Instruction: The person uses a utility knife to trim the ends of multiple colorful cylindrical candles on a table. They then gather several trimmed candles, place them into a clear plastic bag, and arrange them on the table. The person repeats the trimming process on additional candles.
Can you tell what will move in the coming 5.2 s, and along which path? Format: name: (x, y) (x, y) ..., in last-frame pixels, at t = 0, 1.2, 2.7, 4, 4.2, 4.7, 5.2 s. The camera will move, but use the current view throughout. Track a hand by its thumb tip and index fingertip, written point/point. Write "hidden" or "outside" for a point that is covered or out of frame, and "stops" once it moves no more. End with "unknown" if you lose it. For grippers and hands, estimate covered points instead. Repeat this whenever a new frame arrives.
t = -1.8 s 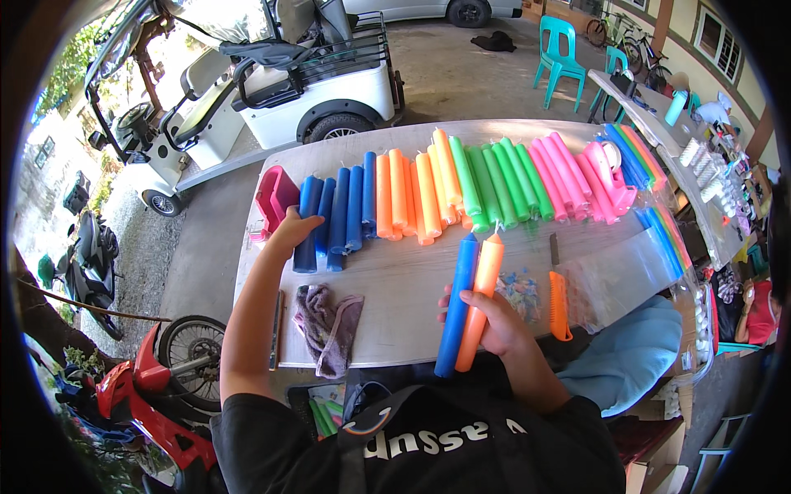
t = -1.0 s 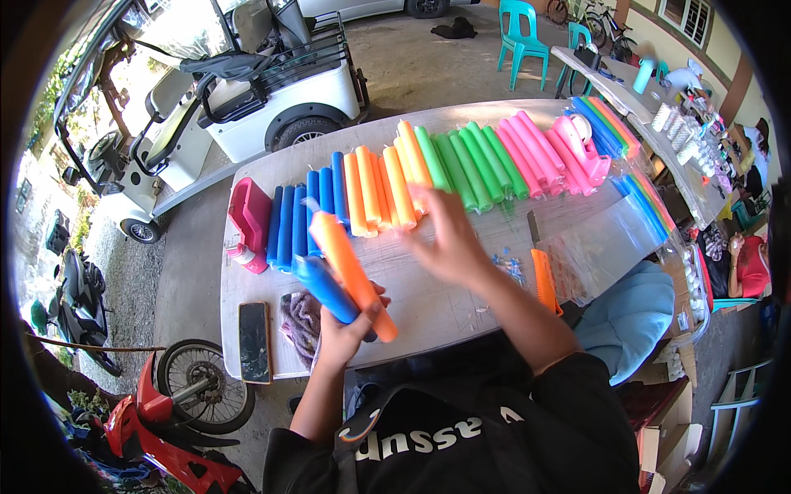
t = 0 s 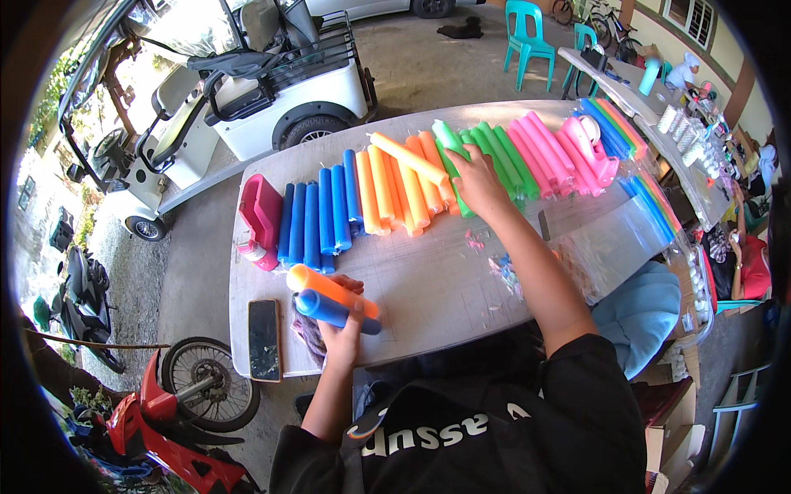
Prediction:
bunch of candles with a blue and an orange one: (331, 303) (343, 310) (396, 300) (409, 305) (408, 304) (405, 305) (418, 317)
green candle: (454, 147) (460, 160) (409, 319) (417, 323) (418, 324) (417, 325) (425, 330)
left hand: (361, 301)/(334, 274) (366, 308)/(340, 275) (434, 343)/(379, 258) (410, 334)/(393, 266) (408, 333)/(391, 268) (384, 308)/(397, 273) (390, 304)/(409, 289)
right hand: (456, 183)/(448, 149) (457, 208)/(452, 177) (401, 347)/(397, 263) (404, 345)/(402, 274) (406, 345)/(399, 270) (405, 346)/(403, 267) (407, 348)/(406, 277)

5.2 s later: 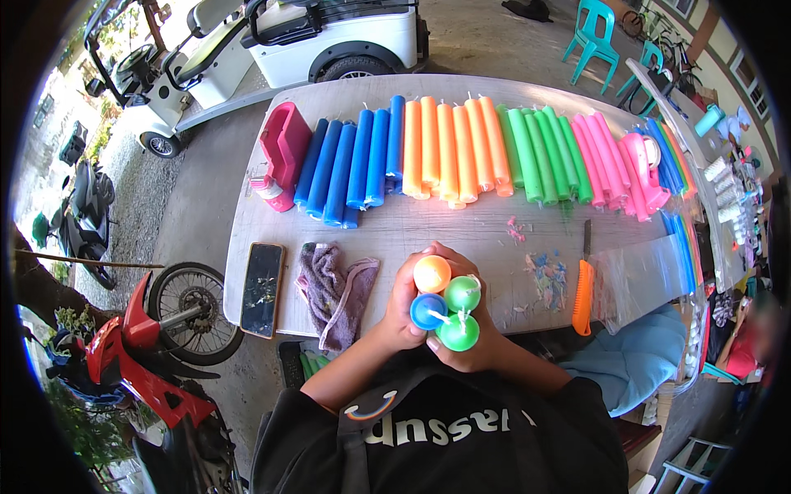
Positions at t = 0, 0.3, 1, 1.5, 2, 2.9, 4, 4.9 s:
bunch of candles with a blue and an orange one: (442, 303) (447, 302) (436, 294) (411, 285) (410, 275) (409, 263) (439, 284) (451, 297)
green candle: (459, 331) (461, 330) (475, 324) (500, 270) (527, 130) (513, 151) stops
pair of light green candles: hidden hidden hidden hidden hidden (563, 189) (453, 262) (459, 272)
left hand: (414, 280)/(434, 264) (421, 302)/(434, 255) (444, 327)/(429, 259) (437, 311)/(421, 257) (438, 303)/(426, 258) (429, 277)/(424, 237) (454, 329)/(415, 248) (464, 343)/(416, 248)
right hand: (425, 337)/(445, 259) (421, 336)/(439, 264) (431, 330)/(452, 263) (457, 299)/(464, 257) (513, 163)/(534, 136) (580, 223)/(590, 200) (460, 319)/(461, 253) (455, 341)/(451, 248)

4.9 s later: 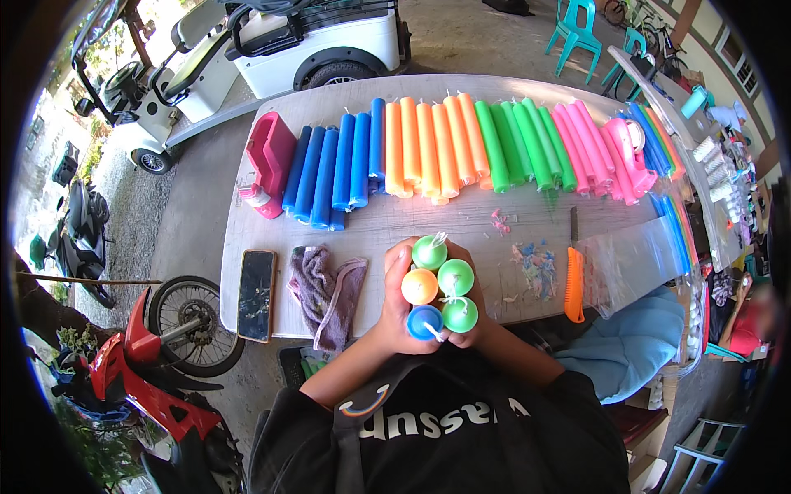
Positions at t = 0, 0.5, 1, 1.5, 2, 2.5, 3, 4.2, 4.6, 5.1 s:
bunch of candles with a blue and an orange one: (436, 290) (438, 291) (438, 292) (437, 294) (435, 298) (436, 307) (433, 293) (441, 296) (442, 293) (427, 287)
pair of light green candles: (442, 266) (445, 267) (444, 268) (445, 271) (448, 280) (449, 286) (452, 272) (455, 268) (456, 267) (465, 272)
left hand: (454, 335)/(399, 244) (449, 349)/(406, 247) (442, 344)/(396, 247) (459, 338)/(409, 250) (445, 334)/(413, 247) (442, 343)/(418, 248) (438, 343)/(413, 237) (450, 342)/(425, 253) (448, 338)/(418, 255) (444, 317)/(426, 263)
right hand: (443, 333)/(434, 242) (433, 338)/(438, 245) (435, 330)/(424, 251) (433, 338)/(424, 257) (432, 343)/(433, 261) (444, 339)/(439, 261) (443, 325)/(438, 260) (429, 319)/(440, 253) (454, 315)/(443, 253) (442, 318)/(426, 244)

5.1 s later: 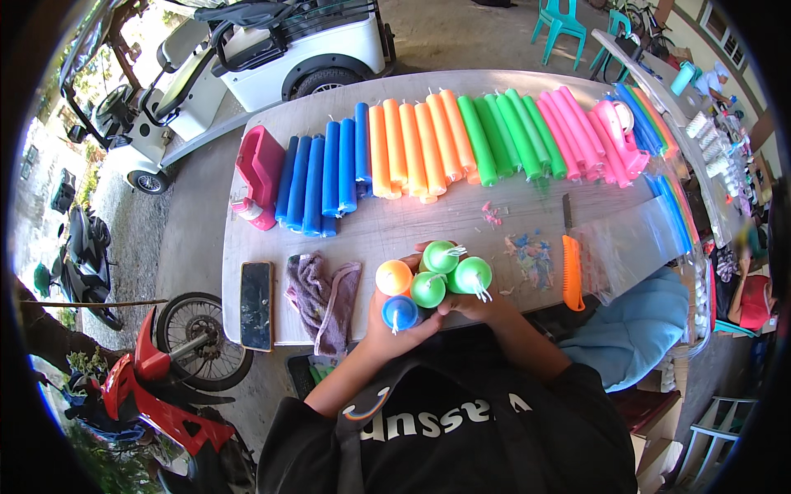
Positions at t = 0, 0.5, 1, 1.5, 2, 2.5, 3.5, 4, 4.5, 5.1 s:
bunch of candles with a blue and an orange one: (420, 287) (371, 286) (380, 284) (376, 295) (377, 293) (363, 287) (367, 298) (367, 298) (382, 250) (405, 292)
pair of light green candles: (456, 268) (491, 225) (440, 250) (499, 170) (494, 132) stops
bunch of green candles: hidden hidden hidden hidden hidden (535, 129) (535, 155) (553, 157) (386, 238) (427, 297)
left hand: (440, 315)/(418, 263) (409, 296)/(390, 263) (416, 294)/(397, 267) (410, 289)/(394, 266) (409, 289)/(398, 275) (395, 288)/(374, 256) (391, 306)/(380, 265) (362, 296)/(377, 262) (386, 265)/(385, 221) (436, 329)/(378, 246)
right hand: (436, 316)/(417, 243) (456, 245)/(455, 236) (425, 292)/(419, 243) (475, 167)/(475, 152) (499, 119)/(512, 103) (537, 171)/(517, 139) (527, 197)/(545, 145) (543, 179)/(557, 137) (412, 302)/(430, 234) (429, 326)/(424, 253)

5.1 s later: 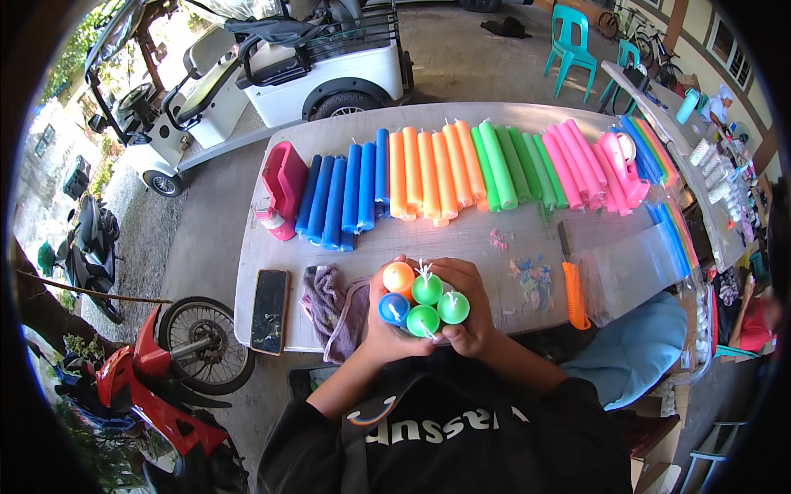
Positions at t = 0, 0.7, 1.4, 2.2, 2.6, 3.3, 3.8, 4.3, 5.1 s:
bunch of candles with a blue and an orange one: (417, 303) (431, 303) (431, 304) (431, 306) (425, 318) (375, 293) (369, 299) (357, 298) (354, 298)
bunch of green candles: (436, 309) (452, 307) (452, 307) (456, 307) (469, 313) (531, 159) (534, 166) stops
pair of pink candles: (578, 161) (578, 161) (578, 161) (578, 161) (578, 161) (578, 161) (582, 153) (584, 144) (423, 262)
left hand: (443, 340)/(394, 259) (452, 356)/(406, 267) (451, 347)/(404, 267) (450, 353)/(402, 266) (432, 352)/(432, 279) (403, 303)/(371, 264) (399, 305)/(369, 266) (374, 298)/(341, 253) (371, 304)/(349, 266)
right hand: (438, 334)/(436, 267) (452, 326)/(443, 272) (451, 326)/(442, 276) (448, 324)/(452, 287) (428, 336)/(450, 285) (516, 160)/(536, 143) (566, 161)/(585, 151) (553, 142)/(555, 123) (398, 294)/(402, 252)

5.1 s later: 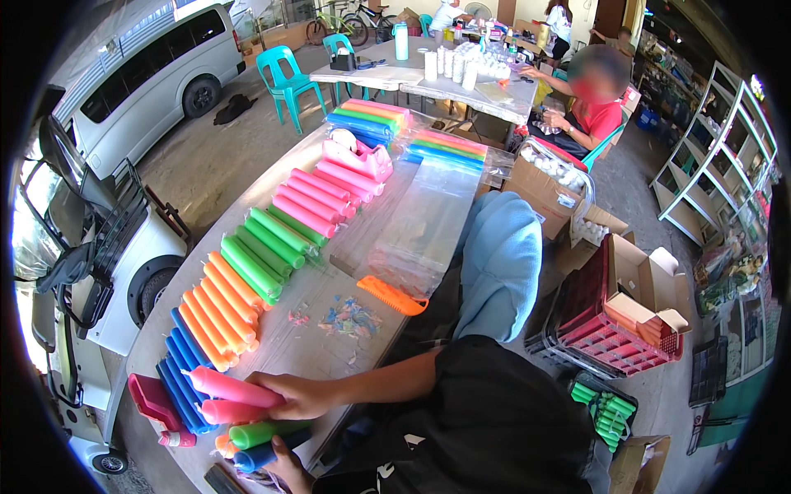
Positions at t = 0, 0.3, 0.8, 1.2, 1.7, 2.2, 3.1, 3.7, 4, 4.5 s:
bunch of candles with a blue and an orange one: (262, 441) (261, 436) (255, 431) (252, 436) (276, 431) (278, 425) (280, 424) (282, 437) stops
pair of pink candles: (237, 398) (241, 397) (255, 412) (255, 420) (263, 419) (261, 412) (258, 407) (304, 401) (261, 363) (292, 201)
left hand: (273, 436)/(240, 423) (269, 432)/(241, 422) (260, 428)/(233, 424) (259, 428)/(235, 425) (316, 444)/(241, 421) (315, 441)/(246, 417) (326, 437)/(261, 399) (316, 441)/(250, 413) (304, 432)/(243, 413) (306, 428)/(250, 416)
right hand: (267, 420)/(239, 393) (270, 417)/(242, 394) (272, 428)/(240, 404) (277, 440)/(242, 411) (301, 428)/(259, 406) (295, 420)/(258, 397) (295, 422)/(250, 387) (311, 423)/(283, 397) (290, 387)/(276, 373) (288, 205)/(285, 182)

